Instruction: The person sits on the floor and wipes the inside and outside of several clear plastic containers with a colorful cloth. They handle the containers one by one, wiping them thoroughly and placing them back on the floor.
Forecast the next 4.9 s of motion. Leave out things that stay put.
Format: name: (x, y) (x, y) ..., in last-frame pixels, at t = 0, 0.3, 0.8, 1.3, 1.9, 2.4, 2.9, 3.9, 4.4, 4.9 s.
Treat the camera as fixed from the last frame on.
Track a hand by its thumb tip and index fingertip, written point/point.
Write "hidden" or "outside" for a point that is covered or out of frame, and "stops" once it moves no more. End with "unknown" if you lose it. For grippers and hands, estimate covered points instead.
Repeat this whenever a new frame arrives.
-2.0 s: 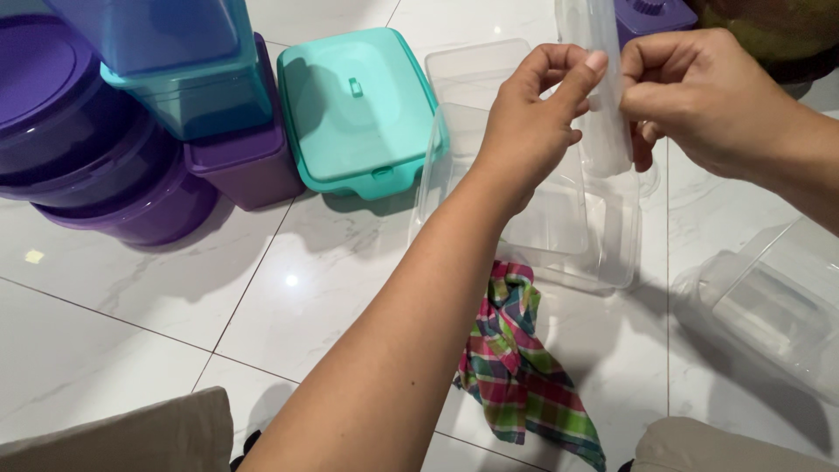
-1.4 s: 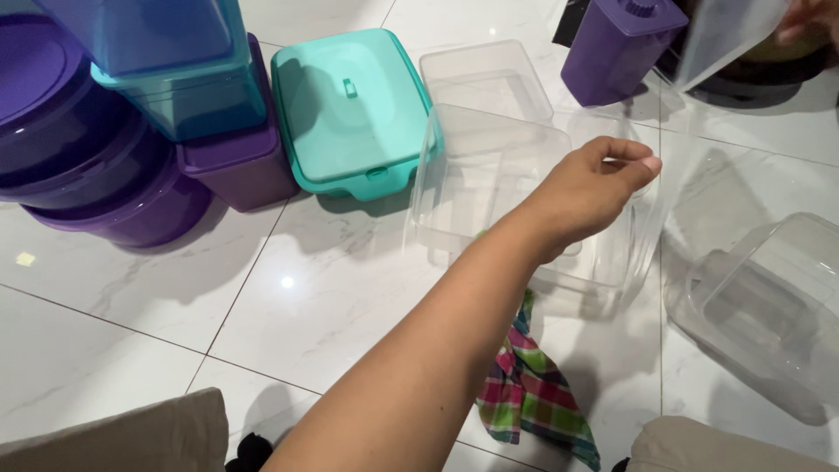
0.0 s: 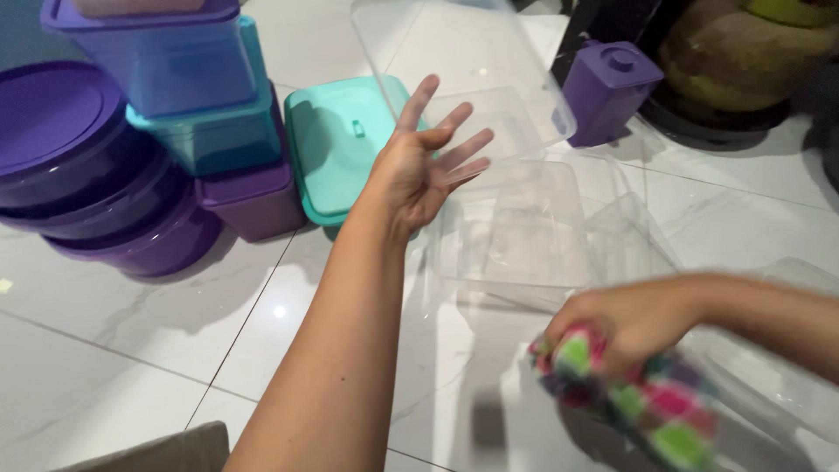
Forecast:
colorful plaid cloth: (629, 391) (698, 144) (602, 129) (586, 141) (565, 161) (553, 12) (535, 65) (535, 55) (656, 38) (545, 12)
clear plastic lid: (465, 79) (488, 91) (595, 176) (596, 175) (536, 111) (583, 84) (512, 66) outside (502, 13) (507, 13)
left hand: (445, 133)/(430, 79) (463, 135)/(468, 81) (576, 231)/(561, 127) (599, 207)/(602, 160) (548, 173)/(531, 75) (557, 100)/(564, 61) (507, 88)/(509, 54) (484, 34)/(509, 16) (424, 62)/(418, 29) (480, 75)/outside
right hand: (623, 369)/(568, 367) (695, 127)/(602, 62) (592, 88)/(582, 91) (578, 98)/(580, 76) (565, 119)/(560, 77) outside/(546, 4) (528, 54)/(544, 7) outside outside (510, 6)/(533, 7)

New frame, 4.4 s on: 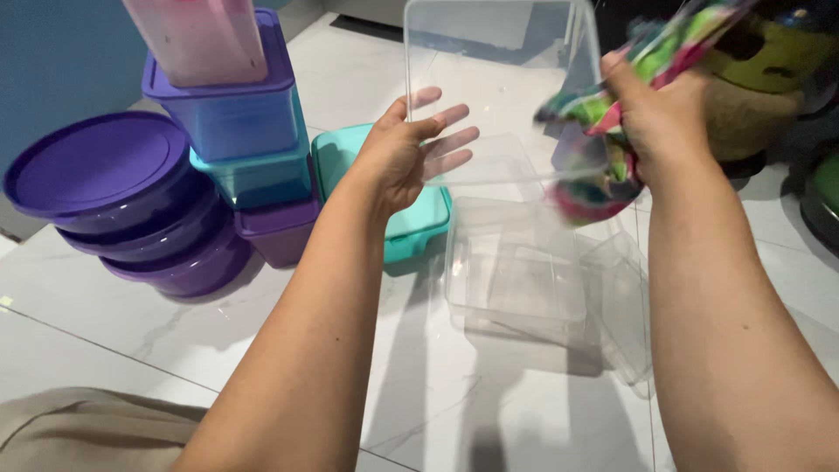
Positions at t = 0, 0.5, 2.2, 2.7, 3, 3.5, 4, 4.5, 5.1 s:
colorful plaid cloth: (613, 115) (533, 89) hidden (541, 144) (483, 98) (558, 123) (451, 125) (405, 339) (307, 330)
clear plastic lid: (501, 85) (505, 86) (508, 135) (464, 80) (410, 63) (482, 100) (428, 75) (459, 95) (493, 133)
left hand: (438, 121)/(434, 93) (483, 132)/(473, 58) (493, 118)/(513, 84) (412, 51)/(396, 14) (419, 56)/(393, 27) (413, 67)/(401, 39) (396, 82)/(380, 66) (410, 98)/(385, 81) (419, 131)/(412, 119)
right hand: (622, 45)/(660, 34) (507, 81)/(526, 79) unknown

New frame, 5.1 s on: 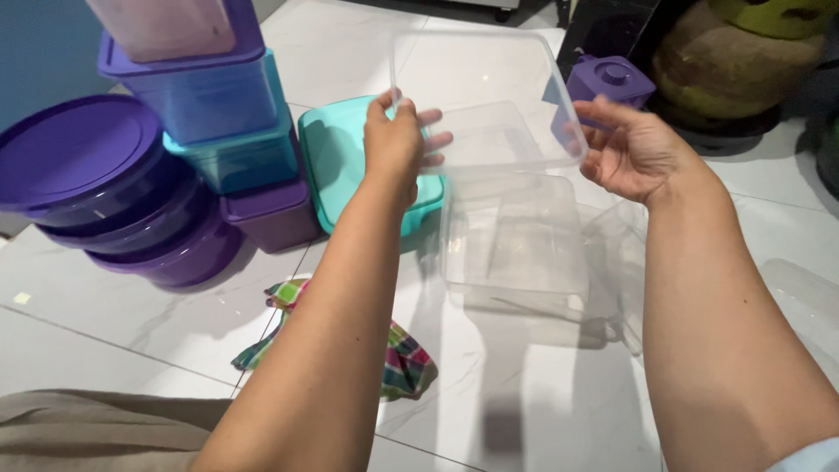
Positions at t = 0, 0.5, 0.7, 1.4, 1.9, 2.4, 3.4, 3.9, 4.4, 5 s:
clear plastic lid: (485, 101) (511, 209) (512, 224) (509, 234) (510, 146) (498, 95) (516, 183) (531, 139) (485, 124) (517, 145)
clear square plastic container: (514, 239) (514, 239) (514, 239) (517, 243) (515, 160) (499, 117) (513, 187) (524, 148) (484, 141) (517, 162)
left hand: (404, 103)/(396, 92) (440, 197)/(435, 191) (444, 224)/(437, 216) (442, 238)/(433, 242) (444, 164)/(433, 157) (434, 133)/(405, 121) (437, 87)/(423, 110) (465, 119)/(442, 146) (427, 126)/(411, 162) (477, 167)/(451, 169)
right hand: (598, 98)/(571, 113) (584, 210)/(582, 202) (587, 238)/(587, 226) (584, 255)/(582, 246) (587, 183)/(588, 174) (574, 117)/(575, 129) (601, 42)/(565, 92) (595, 52)/(600, 67) (560, 150)/(568, 169) (581, 166)/(586, 172)

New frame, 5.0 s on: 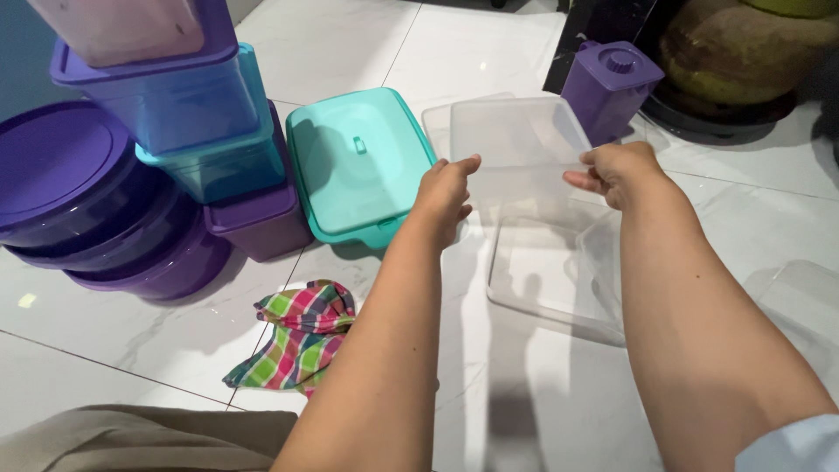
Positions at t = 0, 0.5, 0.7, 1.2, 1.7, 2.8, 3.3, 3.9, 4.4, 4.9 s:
colorful plaid cloth: (304, 341) (304, 341) (304, 341) (304, 341) (304, 341) (304, 341) (304, 341) (250, 363) (418, 335) (565, 134)
clear plastic lid: (518, 134) (500, 106) (496, 104) (482, 113) stops
clear square plastic container: (518, 153) (500, 117) (496, 114) (479, 132) stops
clear rectangular plastic container: (557, 273) (557, 273) (557, 273) (557, 273) (551, 249) (547, 262) (454, 129) (358, 86) (372, 90) (406, 116)
left hand: (475, 160)/(448, 161) (483, 171)/(460, 173) (485, 181)/(466, 183) (507, 239)/(492, 245) (504, 237)/(487, 244) (497, 234)/(471, 223) (438, 86)/(379, 83) (286, 12)/(291, 35) (288, 24)/(305, 52) (324, 53)/(317, 87)
right hand: (586, 154)/(592, 160) (570, 145)/(571, 130) (563, 145)/(568, 133) (523, 206)/(523, 213) (515, 188)/(519, 174) (494, 234)/(499, 248) (544, 77)/(522, 108) (369, 342)/(371, 327) (401, 276)/(397, 263) (585, 79)/(596, 70)

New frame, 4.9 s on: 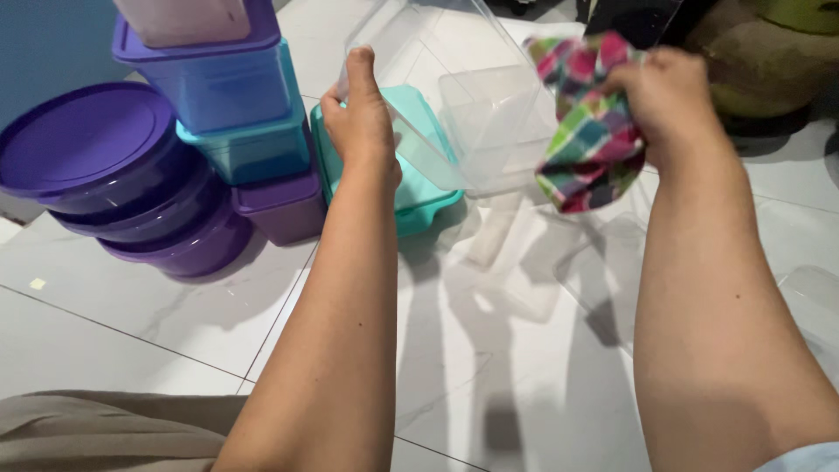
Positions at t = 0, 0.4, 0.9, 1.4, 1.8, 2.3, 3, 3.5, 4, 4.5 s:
colorful plaid cloth: (590, 125) (506, 144) (487, 153) (511, 135) (487, 176) (474, 167) (493, 157) (521, 149) (514, 216) (500, 118)
clear rectangular plastic container: (452, 98) (501, 112) (505, 122) (507, 115) (530, 119) (482, 111) (505, 115) (496, 123) (487, 113) (527, 111)
left hand: (368, 47)/(353, 80) (440, 64)/(418, 90) (414, 71)/(431, 87) (439, 74)/(438, 76) (415, 72)/(431, 93) (396, 51)/(397, 54) (415, 54)/(419, 56) (451, 67)/(427, 50) (426, 68)/(401, 46) (433, 73)/(432, 77)
right hand: (603, 86)/(614, 78) (474, 118)/(484, 74) (477, 135)/(465, 132) (507, 96)/(512, 72) (458, 121)/(437, 110) (465, 138)/(442, 124) (476, 74)/(473, 49) (504, 92)/(495, 88) (466, 167)/(467, 182) (504, 67)/(492, 47)

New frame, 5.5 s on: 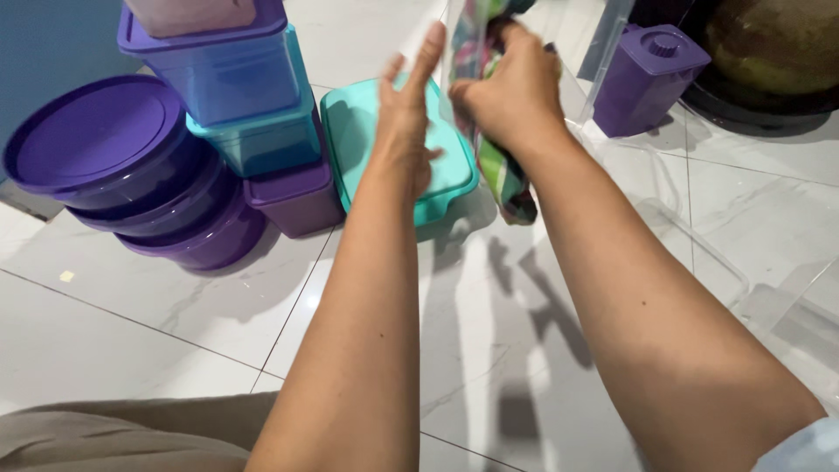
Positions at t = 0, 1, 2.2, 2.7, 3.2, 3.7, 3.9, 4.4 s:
colorful plaid cloth: (492, 138) (509, 150) (509, 78) (507, 149) (498, 124) (470, 153) (486, 158) (488, 163)
clear rectangular plastic container: (537, 72) (506, 56) (490, 63) (507, 69) (498, 71) (461, 66) (459, 64) (512, 54)
left hand: (434, 46)/(396, 57) (425, 55)/(424, 65) (426, 26)/(420, 38) (441, 54)/(433, 63) (435, 27)/(405, 34) (453, 43)/(404, 57) (412, 35)/(400, 48) (420, 46)/(428, 53)
right hand: (451, 92)/(471, 41) (468, 139)/(453, 128) (508, 115)/(493, 70) (470, 147)/(455, 127) (482, 148)/(485, 98) (441, 107)/(440, 85) (454, 139)/(438, 115) (461, 158)/(441, 127)

